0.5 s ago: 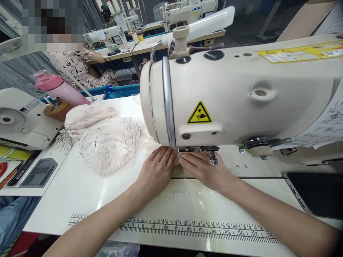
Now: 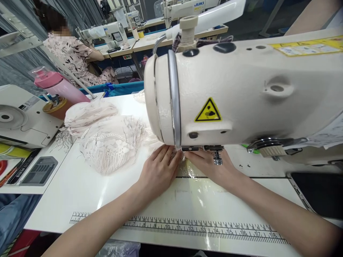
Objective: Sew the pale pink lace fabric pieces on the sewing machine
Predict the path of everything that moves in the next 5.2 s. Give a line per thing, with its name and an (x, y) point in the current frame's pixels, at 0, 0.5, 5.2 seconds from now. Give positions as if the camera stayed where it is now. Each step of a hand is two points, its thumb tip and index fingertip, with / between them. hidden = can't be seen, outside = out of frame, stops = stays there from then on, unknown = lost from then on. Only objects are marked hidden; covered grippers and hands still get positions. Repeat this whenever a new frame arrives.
pale pink lace piece: (111, 146) (111, 146) (176, 178)

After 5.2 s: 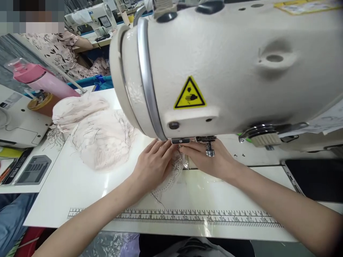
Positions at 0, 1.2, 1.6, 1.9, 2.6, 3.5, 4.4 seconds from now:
pale pink lace piece: (169, 171) (172, 163) (164, 162) (172, 156) (172, 159) (170, 155) (167, 149)
left hand: (172, 156)/(178, 144) (170, 158)/(178, 147) (147, 186)/(156, 179) (163, 158)/(166, 154) (165, 157)/(178, 148) (162, 162)/(176, 146) (168, 159)/(179, 149)

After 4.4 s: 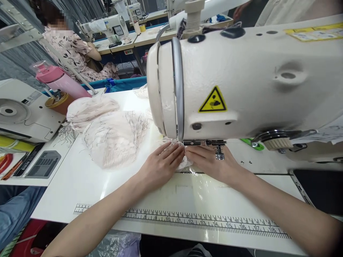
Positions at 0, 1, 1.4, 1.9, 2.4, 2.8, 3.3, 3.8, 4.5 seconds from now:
pale pink lace piece: (174, 151) (171, 145) (169, 143) (169, 142) (168, 141) (167, 140) (164, 138) (165, 141) (165, 141)
left hand: (175, 161)/(186, 152) (172, 160)/(178, 148) (177, 159)/(180, 147) (175, 160)/(181, 147) (176, 157)/(182, 146) (172, 156)/(180, 153) (172, 155)/(177, 155) (172, 157)/(168, 164) (173, 159)/(168, 168)

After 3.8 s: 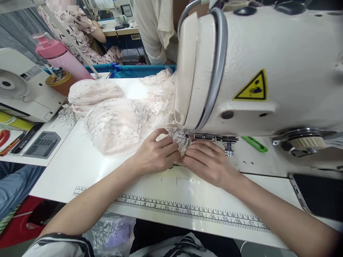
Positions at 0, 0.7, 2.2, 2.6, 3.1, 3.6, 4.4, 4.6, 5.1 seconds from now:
pale pink lace piece: (171, 133) (172, 133) (171, 135) (172, 134) (171, 134) (168, 131) (168, 127) stops
left hand: (178, 150)/(172, 156) (179, 152)/(172, 160) (175, 156)/(184, 140) (179, 155)/(184, 140) (181, 159)/(188, 141) (181, 153)/(184, 152) (177, 147)/(181, 145) (176, 146)/(181, 142) (179, 152)/(187, 141)
right hand: (189, 157)/(185, 160) (186, 161)/(186, 167) (192, 159)/(185, 163) (198, 153)/(195, 161) (198, 149)/(197, 152) (194, 152)/(190, 157) (195, 150)/(189, 153) (195, 146)/(188, 148) (200, 141)/(191, 145)

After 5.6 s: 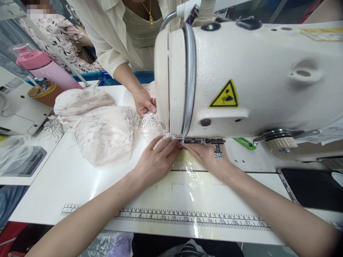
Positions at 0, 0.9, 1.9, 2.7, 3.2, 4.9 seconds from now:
pale pink lace piece: (156, 128) (155, 127) (165, 131) hidden hidden hidden
pale pink lace piece: (105, 136) (105, 136) (105, 134) (108, 133) outside (175, 174)
left hand: (174, 155)/(181, 145) (173, 156)/(178, 143) (136, 143)/(134, 145) (118, 150)/(122, 154) outside (177, 163)/(184, 149)
right hand: (190, 145)/(180, 148) (184, 154)/(178, 144) (199, 150)/(187, 153) (191, 149)/(187, 150) (192, 149)/(188, 148) unknown

